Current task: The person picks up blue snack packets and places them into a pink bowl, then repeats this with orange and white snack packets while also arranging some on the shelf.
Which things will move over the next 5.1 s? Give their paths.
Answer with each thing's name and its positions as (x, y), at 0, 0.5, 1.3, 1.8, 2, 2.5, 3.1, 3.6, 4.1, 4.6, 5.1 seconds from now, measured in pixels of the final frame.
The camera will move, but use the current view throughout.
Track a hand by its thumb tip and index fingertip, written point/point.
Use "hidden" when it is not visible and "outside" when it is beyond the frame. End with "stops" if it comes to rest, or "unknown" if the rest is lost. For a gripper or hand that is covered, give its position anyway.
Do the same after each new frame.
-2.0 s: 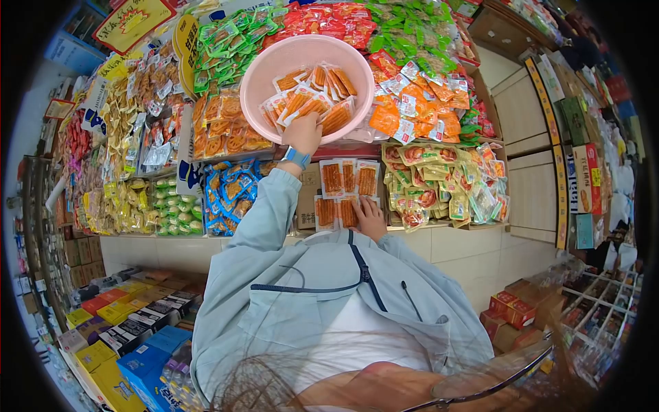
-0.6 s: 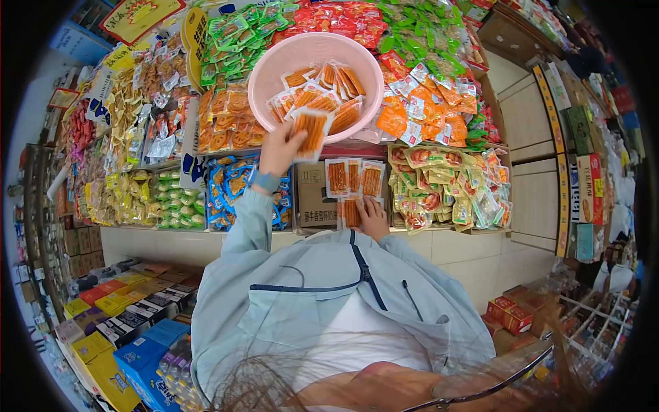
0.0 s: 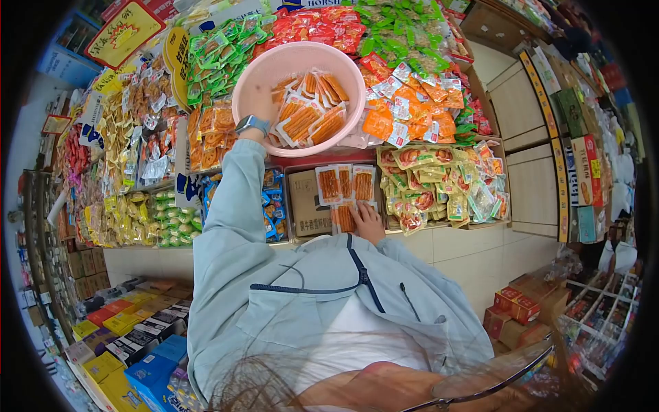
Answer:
clear packet of orange snack sticks: (327, 184) (327, 184) (330, 182) (339, 183) (349, 186) (297, 104) (298, 98) stops
clear packet of orange snack sticks: (345, 182) (345, 182) (345, 182) (345, 182) (345, 182) (345, 182) (345, 182) (340, 183) (350, 185) (291, 99) (284, 98)
left hand: (275, 95)/(267, 84) (291, 99)/(288, 92) (336, 194)/(320, 186) (341, 193)/(324, 186) (352, 197)/(344, 188) (295, 114)/(286, 101) (313, 120)/(304, 110) (338, 189)/(327, 176) (346, 191)/(343, 183) (287, 106)/(280, 101) (281, 97)/(273, 98)

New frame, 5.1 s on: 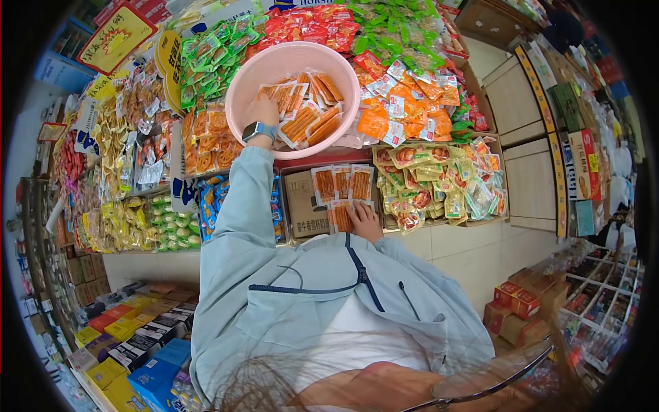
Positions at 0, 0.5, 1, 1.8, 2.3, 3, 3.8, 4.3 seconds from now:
clear packet of orange snack sticks: (360, 184) (360, 184) (362, 189) (279, 99) (269, 97) stops
clear packet of orange snack sticks: (341, 217) (341, 217) (341, 217) (341, 217) (344, 217) (341, 216) (268, 115) (259, 115)
left hand: (275, 99)/(267, 99) (356, 192)/(354, 176) (362, 195)/(357, 187) (278, 108)/(267, 93) (340, 210)/(337, 207) (342, 225)/(337, 215) (259, 130)/(245, 122) (271, 135)/(267, 125)

